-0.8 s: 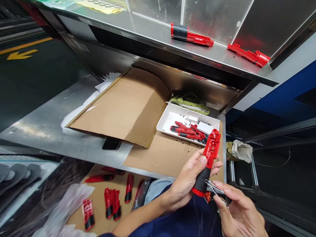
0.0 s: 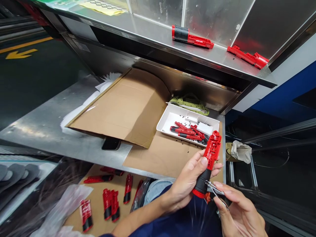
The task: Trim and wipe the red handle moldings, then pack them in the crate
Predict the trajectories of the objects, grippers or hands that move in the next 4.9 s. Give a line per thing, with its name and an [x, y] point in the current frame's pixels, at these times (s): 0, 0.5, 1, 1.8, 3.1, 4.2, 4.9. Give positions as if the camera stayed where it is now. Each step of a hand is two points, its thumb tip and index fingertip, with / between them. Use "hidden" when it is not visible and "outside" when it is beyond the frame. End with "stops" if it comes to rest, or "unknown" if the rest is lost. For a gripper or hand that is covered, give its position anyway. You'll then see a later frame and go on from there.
red handle molding with black grip: [208, 164] [209, 165] [208, 165] [208, 165] [208, 165] [209, 167] [200, 158]
metal nail clipper: [216, 190] [219, 192] [217, 190] [216, 189] [216, 192] [234, 192] hidden
left hand: [210, 156]/[214, 155] [211, 158]/[214, 154] [209, 156]/[214, 154] [209, 156]/[214, 153] [211, 156]/[213, 153] [207, 156]/[214, 157] [197, 149]/[208, 151]
right hand: [217, 195]/[223, 195] [221, 198]/[227, 199] [216, 197]/[222, 194] [215, 196]/[222, 193] [215, 195]/[220, 195] [236, 198]/[244, 197] [202, 162]/[203, 160]

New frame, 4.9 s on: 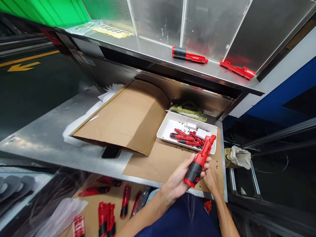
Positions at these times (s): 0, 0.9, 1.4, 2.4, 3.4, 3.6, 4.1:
red handle molding with black grip: [200, 161] [189, 166] [182, 173] [187, 175] [160, 146] [159, 143] [157, 159]
left hand: [197, 153]/[207, 154] [193, 144]/[197, 140] [199, 157]/[208, 154] [202, 158]/[208, 155] [182, 139]/[182, 135] [168, 137]/[169, 132] [152, 167]/[150, 160]
right hand: [203, 168]/[203, 166] [206, 171]/[196, 168] [199, 167]/[200, 167] [210, 164]/[209, 159] [231, 165]/[229, 173] [225, 166]/[222, 172] [201, 146]/[201, 148]

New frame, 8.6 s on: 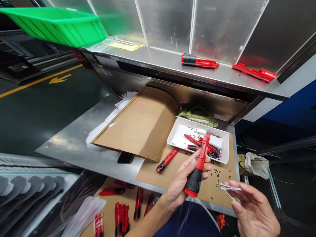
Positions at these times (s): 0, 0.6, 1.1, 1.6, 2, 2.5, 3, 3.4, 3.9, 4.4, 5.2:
red handle molding with black grip: [198, 165] [200, 167] [203, 171] [205, 171] [205, 170] [208, 172] [207, 172] [209, 174] stops
metal nail clipper: [229, 190] [216, 196] [214, 198] [214, 199] [233, 208] [218, 201] [230, 213] [218, 202] [221, 207] [219, 200] [220, 200]
left hand: [198, 158]/[204, 150] [201, 162]/[205, 150] [203, 164]/[210, 153] [206, 164]/[212, 153] [207, 163]/[214, 155] [209, 165]/[212, 155] [209, 164]/[215, 157] [212, 167]/[215, 156] [213, 166]/[216, 155] [212, 164]/[214, 155] [213, 165]/[218, 156]
right hand: [232, 201]/[240, 188] [217, 205]/[223, 199] [214, 207]/[220, 203] [215, 206]/[220, 206] [231, 218]/[239, 216] [219, 210]/[224, 207] [229, 219]/[237, 220] [220, 213]/[226, 208] [225, 214]/[232, 218] [220, 207]/[225, 205] [220, 209]/[228, 204]

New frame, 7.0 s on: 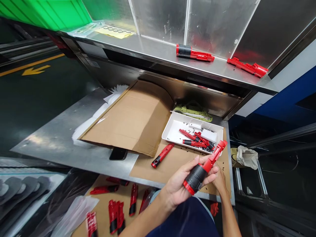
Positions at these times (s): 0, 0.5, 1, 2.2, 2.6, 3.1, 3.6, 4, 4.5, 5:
red handle molding with black grip: [205, 168] [201, 164] [186, 170] [192, 178] [183, 176] [183, 158] [184, 174] [187, 178] [192, 181] [195, 181]
left hand: [201, 156]/[214, 158] [189, 147]/[202, 148] [194, 147]/[200, 157] [205, 157]/[208, 172] [196, 157]/[205, 169] [195, 143]/[204, 147] [199, 158]/[203, 173] [203, 163]/[210, 179] [207, 166]/[210, 181] [207, 163]/[211, 178]

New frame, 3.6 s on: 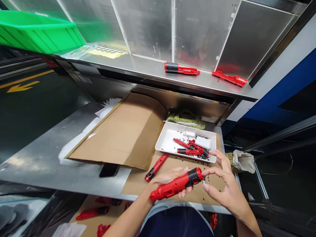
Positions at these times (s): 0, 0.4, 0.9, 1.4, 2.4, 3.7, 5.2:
red handle molding with black grip: [177, 185] [180, 189] [185, 192] [188, 191] [188, 195] stops
left hand: [191, 167]/[196, 182] [196, 172]/[203, 189] [198, 175]/[203, 191] [199, 171]/[204, 187] [201, 176]/[205, 195] [199, 175]/[210, 197] [201, 176]/[209, 201]
right hand: [203, 184]/[200, 178] [201, 184]/[199, 189] [204, 187]/[201, 192] [208, 183]/[204, 187] [207, 187]/[205, 192] [227, 189]/[228, 195] [206, 195]/[205, 193]

